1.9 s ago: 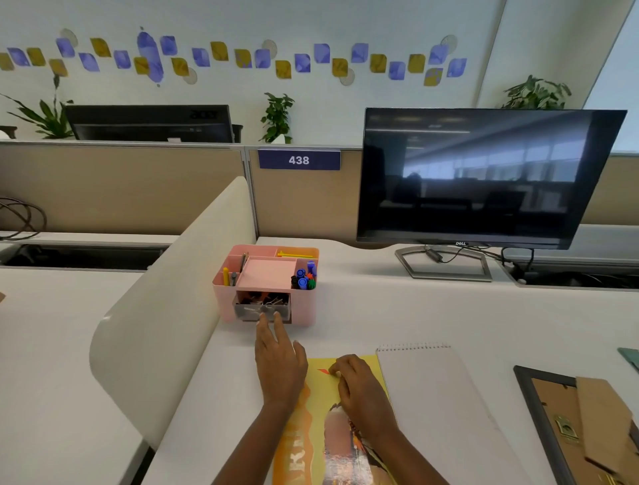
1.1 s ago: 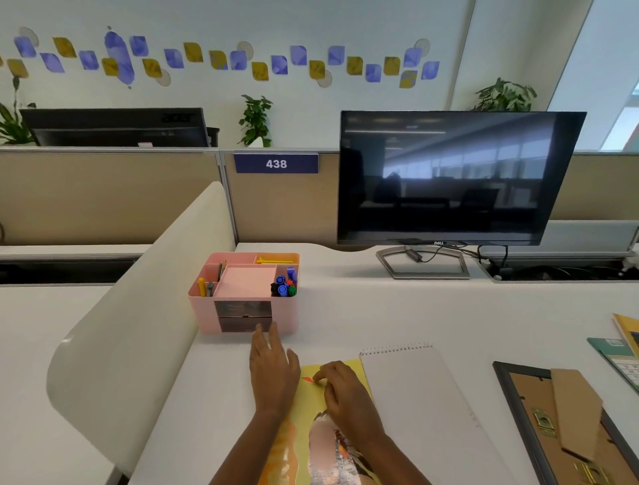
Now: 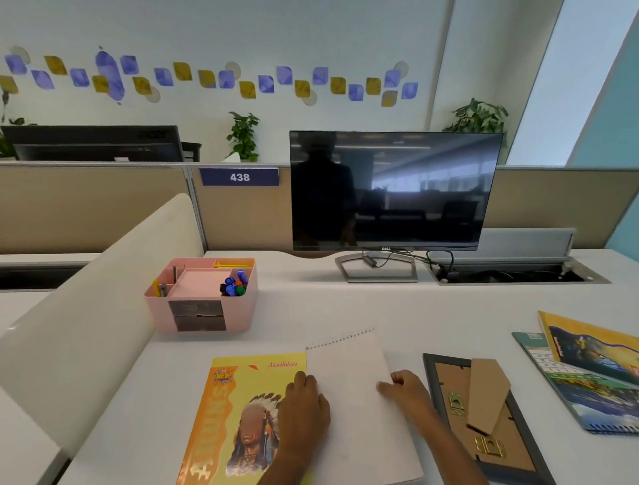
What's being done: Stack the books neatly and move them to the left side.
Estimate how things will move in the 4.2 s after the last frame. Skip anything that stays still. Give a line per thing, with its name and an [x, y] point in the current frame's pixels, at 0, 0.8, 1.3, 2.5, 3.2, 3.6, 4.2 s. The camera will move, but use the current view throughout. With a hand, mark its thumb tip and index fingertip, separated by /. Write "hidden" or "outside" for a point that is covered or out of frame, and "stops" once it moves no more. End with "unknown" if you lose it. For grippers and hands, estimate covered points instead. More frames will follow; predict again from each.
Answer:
white spiral notepad: [361, 410] [329, 383] [309, 400] [304, 406] stops
yellow butterfly notebook: [596, 347] [596, 347] [596, 347] [596, 347] [596, 347] [597, 360] [600, 344]
left hand: [323, 434]/[315, 414] [259, 385]/[245, 396] [283, 370]/[265, 353] [445, 378]/[431, 381] [493, 402]/[479, 402] [484, 399]/[474, 396] [476, 381]/[453, 363]
right hand: [377, 384]/[386, 384] [354, 343]/[359, 344] [335, 369]/[340, 370] [511, 377]/[503, 371] [547, 365]/[563, 351] [547, 374]/[575, 365] [605, 352]/[600, 349]

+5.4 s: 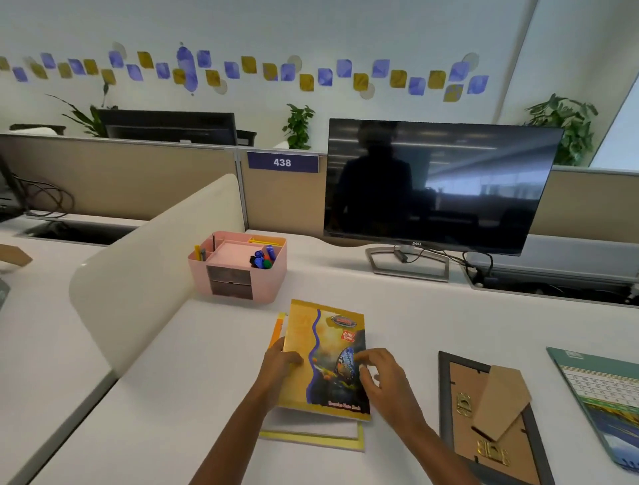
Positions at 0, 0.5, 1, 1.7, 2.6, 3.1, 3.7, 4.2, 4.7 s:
large yellow book with orange spine: [315, 440] [315, 440] [301, 427] [303, 265] [218, 307] [181, 323] [176, 324] stops
white spiral notepad: [315, 424] [315, 424] [306, 415] [310, 284] [266, 300] [231, 316] [225, 313] stops
yellow butterfly notebook: [326, 358] [313, 368] [315, 348] [310, 328] [249, 365] [215, 372] [208, 369] [201, 353] [201, 353]
left hand: [306, 360]/[308, 344] [285, 360]/[263, 353] [283, 328]/[278, 328] [279, 320]/[271, 294] [214, 341]/[206, 336] [174, 351]/[156, 355] [163, 341]/[159, 342] [192, 384]/[173, 366] [282, 379]/[277, 378]
right hand: [360, 363]/[353, 357] [339, 381]/[352, 377] [335, 356]/[346, 348] [327, 324]/[334, 312] [264, 357]/[274, 358] [229, 363]/[245, 364] [217, 360]/[235, 358] [230, 370]/[247, 352] [318, 377]/[314, 377]

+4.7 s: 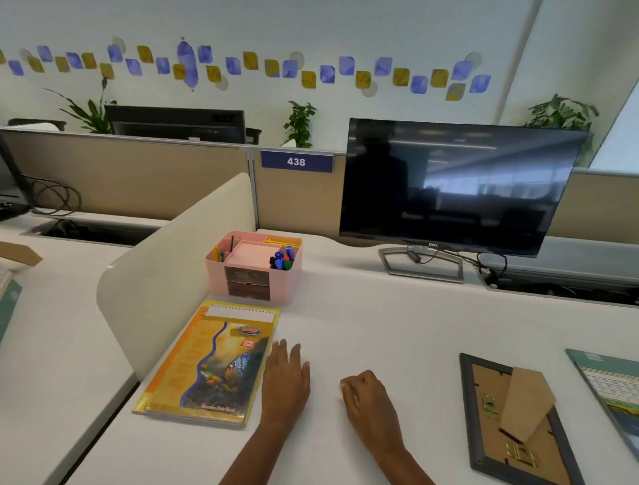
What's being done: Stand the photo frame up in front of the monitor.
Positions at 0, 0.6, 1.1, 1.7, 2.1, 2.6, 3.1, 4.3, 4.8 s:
black photo frame: [515, 420] [515, 420] [514, 424] [513, 363] [544, 341] [561, 324] [551, 307] [531, 298] [534, 299]
left hand: [306, 381]/[300, 380] [471, 402]/[448, 375] [458, 407]/[467, 416] [465, 344]/[476, 346] [477, 315]/[490, 319] [506, 322]/[516, 321] [507, 309]/[517, 308] [494, 317]/[488, 306] [544, 364]/[549, 374]
right hand: [345, 380]/[340, 380] [547, 420]/[544, 406] [553, 429]/[545, 416] [536, 392]/[546, 368] [570, 365]/[574, 351] [585, 338]/[584, 333] [560, 332]/[556, 319] [547, 331]/[546, 312] outside

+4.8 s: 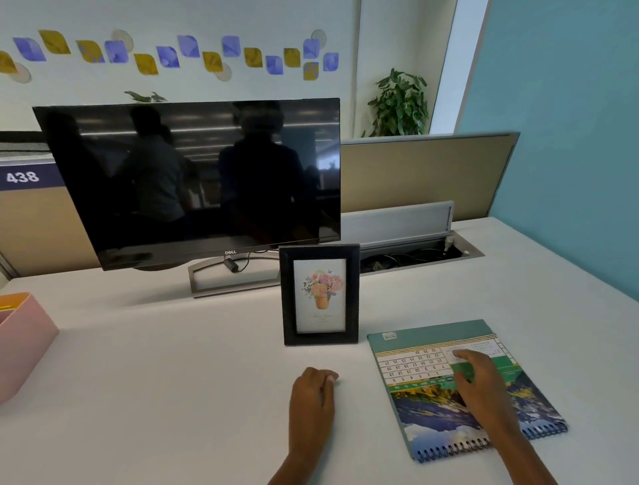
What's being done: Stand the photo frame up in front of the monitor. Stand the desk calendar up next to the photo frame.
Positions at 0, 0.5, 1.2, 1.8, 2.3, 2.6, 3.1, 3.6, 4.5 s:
green spiral desk calendar: [461, 385] [457, 387] [502, 377] [478, 338] [464, 320] [452, 306] stops
left hand: [328, 373]/[339, 379] [404, 408]/[405, 418] [420, 307]/[432, 329] [411, 326]/[408, 325] [416, 330]/[402, 311] [407, 335]/[386, 309] [404, 334]/[380, 307] [395, 336]/[378, 311] [397, 337]/[377, 309]
right hand: [458, 376]/[456, 356] [544, 416]/[555, 417] [620, 323]/[597, 332] [545, 353]/[540, 347] [504, 373]/[519, 345] [496, 361]/[504, 333] [492, 354]/[501, 325] [497, 343]/[507, 326] [491, 346]/[500, 329]

